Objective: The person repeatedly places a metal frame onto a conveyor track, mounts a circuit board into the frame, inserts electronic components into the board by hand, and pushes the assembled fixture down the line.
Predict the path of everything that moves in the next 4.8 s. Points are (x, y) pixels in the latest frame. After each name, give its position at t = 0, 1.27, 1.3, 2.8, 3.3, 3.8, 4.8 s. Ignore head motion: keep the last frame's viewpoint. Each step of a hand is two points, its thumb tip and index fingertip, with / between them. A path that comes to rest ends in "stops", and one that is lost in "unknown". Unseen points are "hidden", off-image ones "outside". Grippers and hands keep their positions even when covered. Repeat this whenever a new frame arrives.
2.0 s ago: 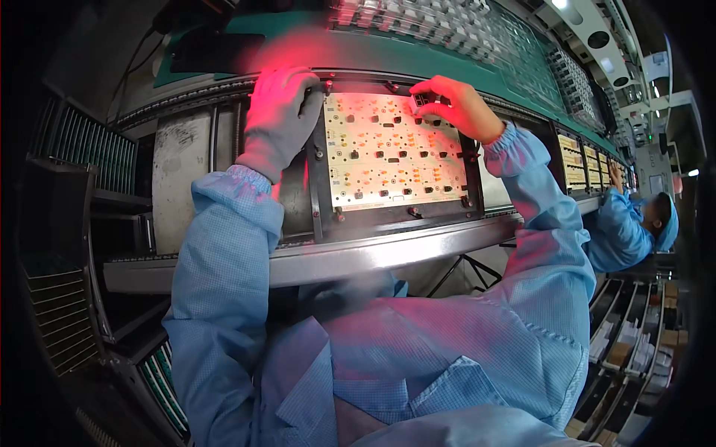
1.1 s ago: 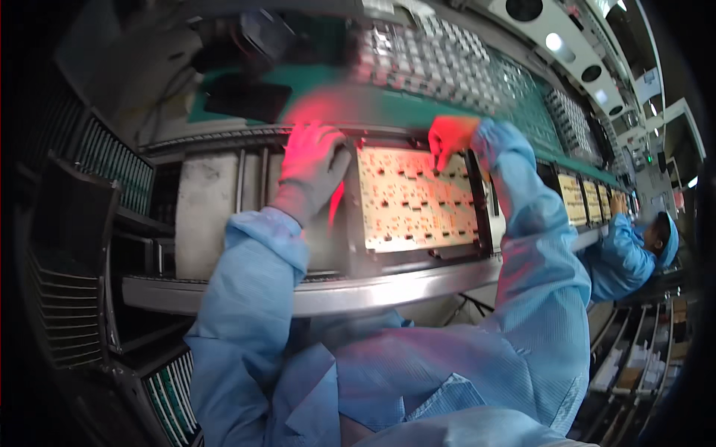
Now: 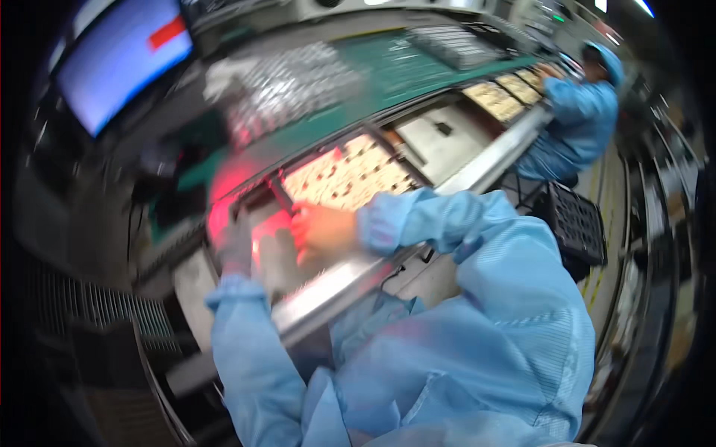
black metal carrier frame: (347, 182) (436, 133) stops
cream circuit board: (347, 179) (436, 132) stops
black metal carrier frame: hidden hidden hidden outside outside (222, 321) (250, 255)
left hand: (238, 220)/(228, 210) (229, 353)/(216, 344) (227, 371)/(212, 363) unknown

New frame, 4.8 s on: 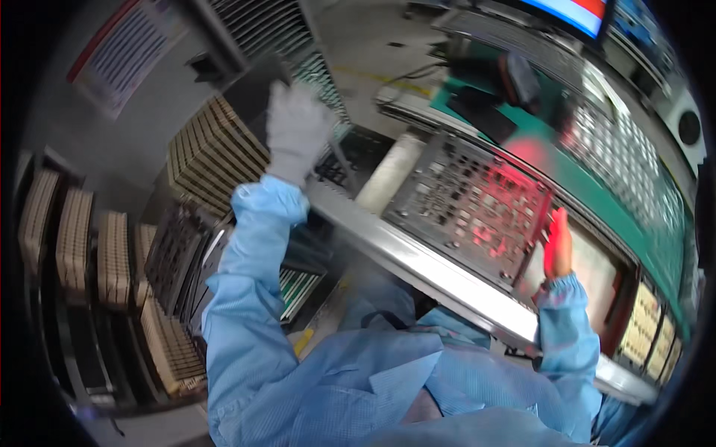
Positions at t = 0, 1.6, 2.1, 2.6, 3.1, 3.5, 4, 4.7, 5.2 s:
black metal carrier frame: (470, 210) (540, 210) (477, 214) (479, 210) (475, 216) (472, 215) (471, 213) (488, 213) (494, 221)
cream circuit board: hidden (477, 195) (547, 174) (539, 171) (519, 174) (509, 175) (489, 176) (502, 199) (504, 218)
left hand: (329, 119)/(317, 106) (486, 304)/(508, 279) (427, 202)/(413, 161) (425, 203)/(417, 162) (422, 204)/(416, 167) (417, 201)/(412, 166) (414, 198)/(408, 165) (419, 199)/(415, 165) (434, 238)/(444, 215)
right hand: (563, 210)/(547, 205) (524, 214)/(520, 190) (588, 163)/(571, 160) (581, 152)/(563, 151) (560, 143)/(547, 147) (543, 135)/(531, 145) (524, 135)/(509, 144) (511, 153)/(505, 165) (517, 181)/(521, 180)

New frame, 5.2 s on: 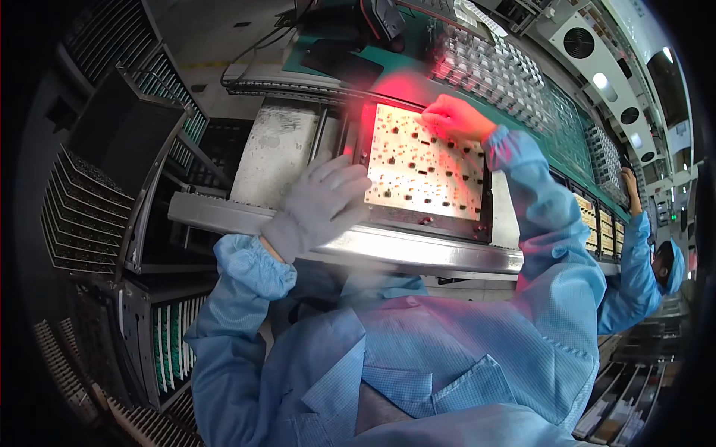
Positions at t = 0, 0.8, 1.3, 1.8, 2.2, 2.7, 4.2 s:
black metal carrier frame: (423, 170) (437, 172) (436, 178) (443, 181) (446, 186) (448, 182) (449, 180)
cream circuit board: (425, 163) (431, 172) (428, 175) (432, 182) (438, 188) (442, 188) (447, 182)
small digit display component: hidden hidden hidden hidden hidden (490, 51) (474, 153)
left hand: (360, 207)/(364, 179) (373, 206)/(374, 199) (414, 112)/(412, 99) (407, 115)/(412, 105) (411, 120)/(417, 113) (415, 118)/(421, 103) (406, 113)/(412, 98)
right hand: (425, 123)/(426, 121) (475, 144)/(475, 134) (473, 137)/(486, 138) (492, 224)/(505, 211) (493, 63)/(493, 55) (492, 58)/(491, 53) (474, 162)/(476, 151)

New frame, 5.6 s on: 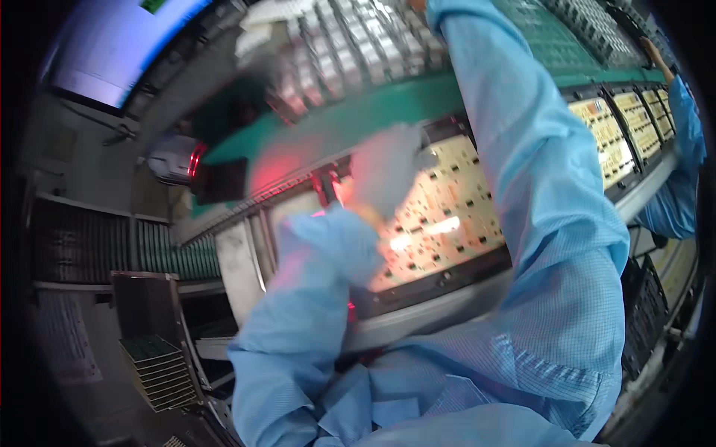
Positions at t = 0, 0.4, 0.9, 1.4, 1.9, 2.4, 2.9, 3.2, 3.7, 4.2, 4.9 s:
black metal carrier frame: (431, 215) (419, 225) (419, 225) (419, 225) (419, 225) (377, 233) (401, 226) (415, 222) (438, 215) stops
cream circuit board: (431, 212) (419, 222) (419, 222) (419, 222) (419, 222) (377, 228) (402, 221) (416, 217) (439, 211) stops
small digit display component: (426, 159) (421, 181) stops
small digit display component: hidden outside (446, 191) (447, 190) (454, 193) hidden hidden hidden hidden (484, 178) (484, 178)
black metal carrier frame: hidden hidden hidden hidden hidden hidden (185, 416) (194, 415) outside (177, 414) (229, 301)
left hand: (427, 159)/(416, 144) (312, 222)/(294, 199) (318, 215)/(301, 189) (318, 217)/(300, 188) (320, 225)/(302, 194) (268, 296)/(242, 266) (183, 440)/outside outside outside outside (184, 331)/(195, 320)
right hand: outside (400, 3)/(396, 3) (449, 199)/(435, 183) (450, 197)/(443, 180) (451, 204)/(452, 189) (355, 296)/(345, 272) (343, 209)/(359, 200) (263, 281)/(273, 269) (230, 388)/(219, 381) (202, 404)/(213, 383) (249, 238)/(253, 198)

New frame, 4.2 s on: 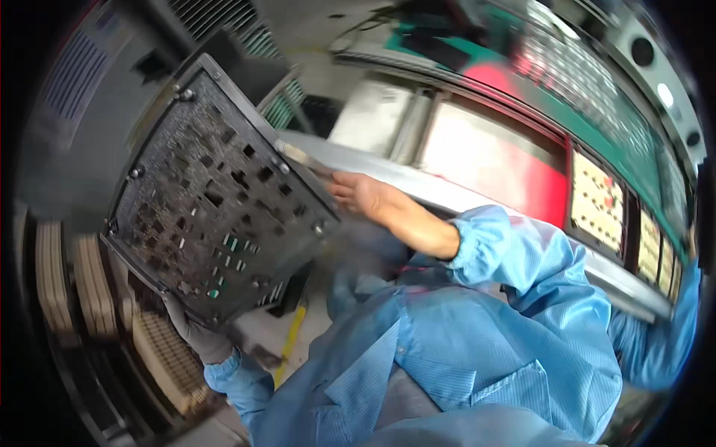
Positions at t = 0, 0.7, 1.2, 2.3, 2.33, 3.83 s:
black metal carrier frame: (215, 196) (417, 127) (430, 116) (444, 125) stops
cream circuit board: (214, 90) (214, 90) (214, 90) (202, 113) (205, 102) (489, 108)
left hand: (167, 299)/(169, 268) (333, 112)/(345, 115) (364, 89)/(376, 95) (202, 76)/(182, 77) (199, 80)/(181, 83) (394, 111)/(387, 103)
right hand: (364, 184)/(333, 184) (479, 102)/(488, 84) (494, 95)/(477, 104) (529, 115)/(531, 110) (526, 114)/(527, 109) (532, 86)/(506, 82)

